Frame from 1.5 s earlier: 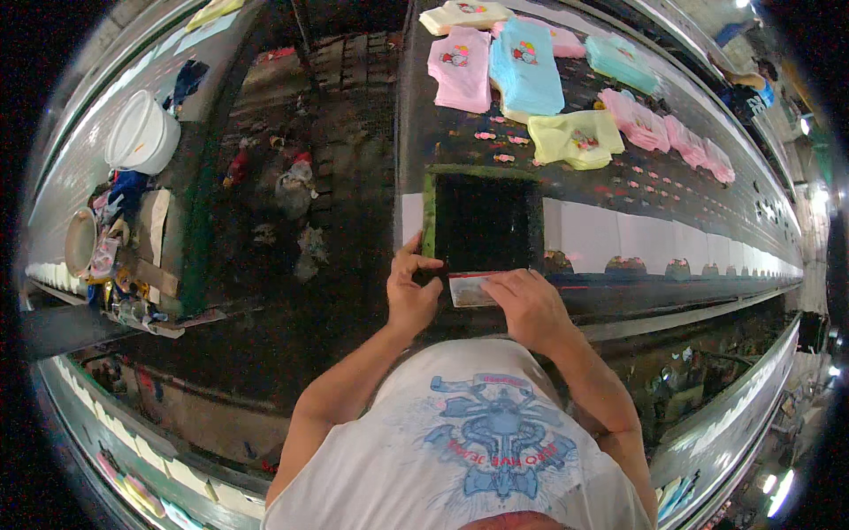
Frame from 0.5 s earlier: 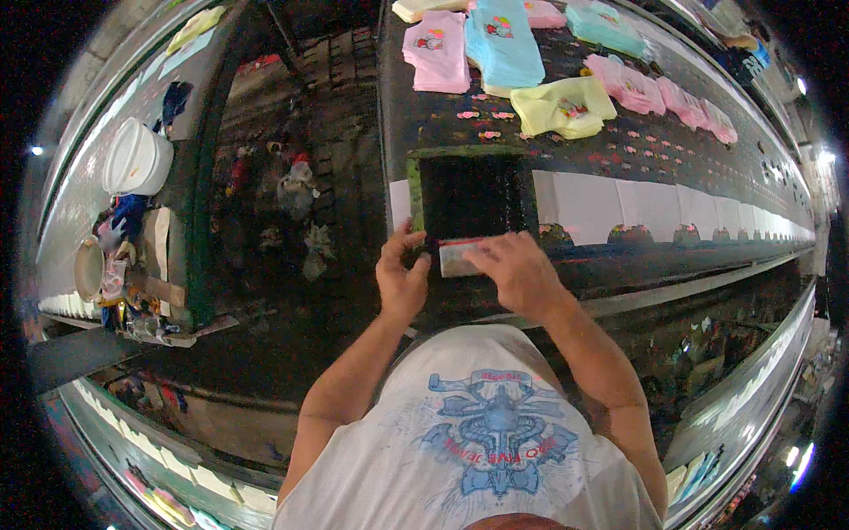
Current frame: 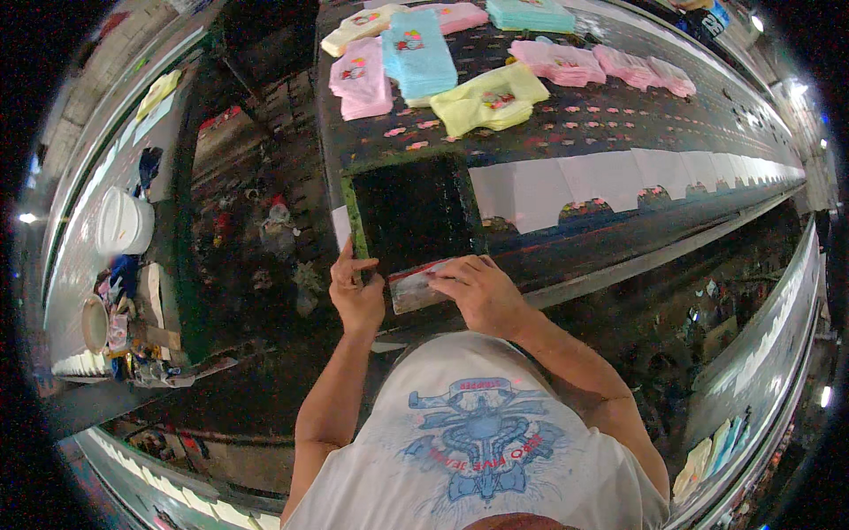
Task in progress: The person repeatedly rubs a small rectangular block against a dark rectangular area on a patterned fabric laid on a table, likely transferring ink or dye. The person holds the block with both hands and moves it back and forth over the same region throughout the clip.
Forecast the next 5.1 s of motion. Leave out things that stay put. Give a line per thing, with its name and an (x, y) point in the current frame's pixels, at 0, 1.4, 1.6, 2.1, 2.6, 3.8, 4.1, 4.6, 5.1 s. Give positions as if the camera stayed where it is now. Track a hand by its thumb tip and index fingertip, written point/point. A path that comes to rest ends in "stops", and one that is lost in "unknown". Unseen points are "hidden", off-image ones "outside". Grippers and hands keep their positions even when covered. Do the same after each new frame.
green-framed printing screen: (417, 221) (528, 196) (529, 198) (531, 193) (550, 191) (610, 193) (608, 190) (611, 188) (629, 178)
small rectangular squeegee: (421, 288) (541, 216) (528, 159) (548, 246) (565, 249) (629, 211) (601, 144) (624, 219) (644, 231)
left hand: (377, 278)/(374, 261) (494, 250)/(494, 237) (495, 248)/(498, 237) (504, 244)/(500, 225) (513, 244)/(518, 229) (583, 230)/(587, 222) (581, 231)/(586, 224) (589, 228)/(592, 218) (601, 225)/(608, 218)
right hand: (455, 297)/(434, 281) (565, 209)/(548, 207) (549, 161)/(529, 154) (570, 253)/(544, 239) (594, 258)/(577, 240) (644, 208)/(631, 204) (616, 150)/(602, 143) (642, 223)/(623, 211) (660, 241)/(652, 224)

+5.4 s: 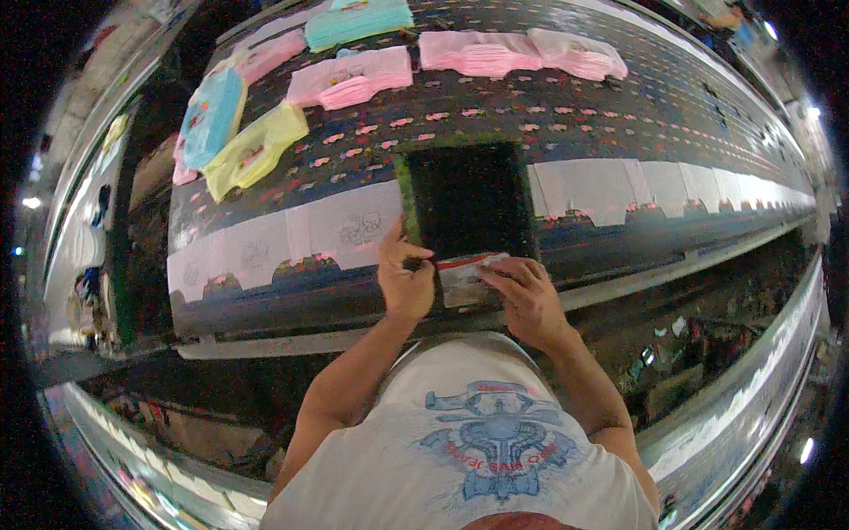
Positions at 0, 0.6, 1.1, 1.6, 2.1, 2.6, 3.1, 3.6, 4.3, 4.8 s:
green-framed printing screen: (468, 212) (498, 205) (499, 212) (496, 211) (507, 201) (594, 194) (588, 199) (596, 203) (600, 197) (657, 190)
small rectangular squeegee: (471, 280) (504, 269) (488, 161) (498, 259) (513, 272) (605, 252) (612, 246) (591, 153) (612, 249) (669, 240)
left hand: (423, 263)/(427, 255) (456, 260)/(458, 251) (455, 262)/(441, 222) (457, 264)/(458, 254) (459, 257)/(463, 251) (548, 240)/(553, 232) (551, 242)/(539, 203) (559, 242)/(551, 207) (559, 240)/(562, 235) (621, 228)/(626, 224)
right hand: (506, 295)/(482, 272) (529, 276)/(510, 259) (515, 165)/(492, 154) (531, 268)/(499, 248) (543, 295)/(527, 262) (624, 272)/(616, 249) (631, 253)/(619, 238) (612, 160)/(597, 150) (627, 265)/(616, 242) (681, 257)/(679, 239)

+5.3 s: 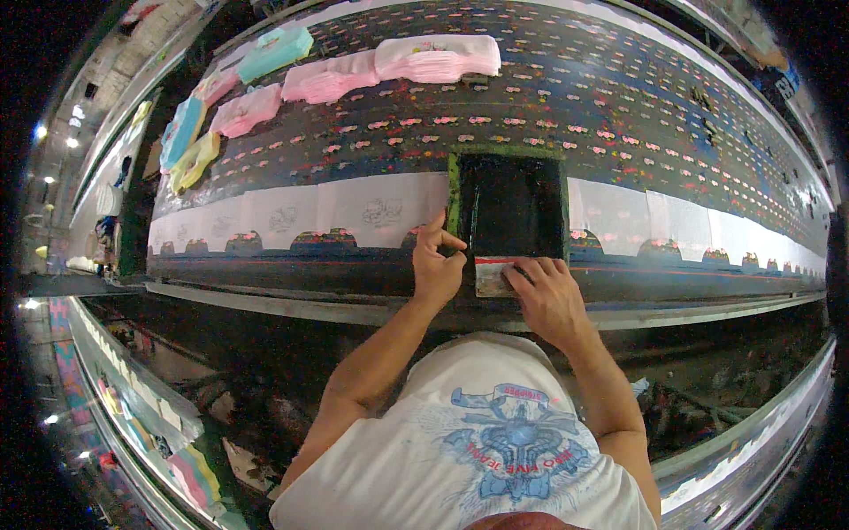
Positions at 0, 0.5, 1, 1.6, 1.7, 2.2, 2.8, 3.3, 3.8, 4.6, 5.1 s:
green-framed printing screen: (509, 215) (517, 221) (514, 218) (548, 209) (563, 210) (620, 223) (618, 227) (613, 225) (619, 224) (691, 234) (682, 234)
small rectangular squeegee: (505, 277) (514, 181) (508, 246) (540, 278) (556, 279) (620, 283) (619, 196) (618, 230) (622, 280) (696, 283) (688, 234)
left hand: (458, 254)/(453, 229) (468, 259)/(457, 216) (470, 264)/(471, 256) (492, 254)/(495, 253) (508, 255)/(512, 254) (571, 259)/(576, 258) (577, 263)/(581, 259) (576, 265)/(580, 261) (574, 259)/(578, 256) (650, 262)/(654, 259) (654, 256)/(657, 248)
right hand: (529, 294)/(511, 271) (539, 188)/(526, 179) (537, 259)/(510, 237) (564, 302)/(555, 274) (579, 303)/(571, 275) (633, 301)/(626, 278) (638, 204)/(624, 192) (641, 245)/(621, 225) (638, 298)/(631, 276) (702, 297)/(702, 281) (702, 246)/(693, 232)

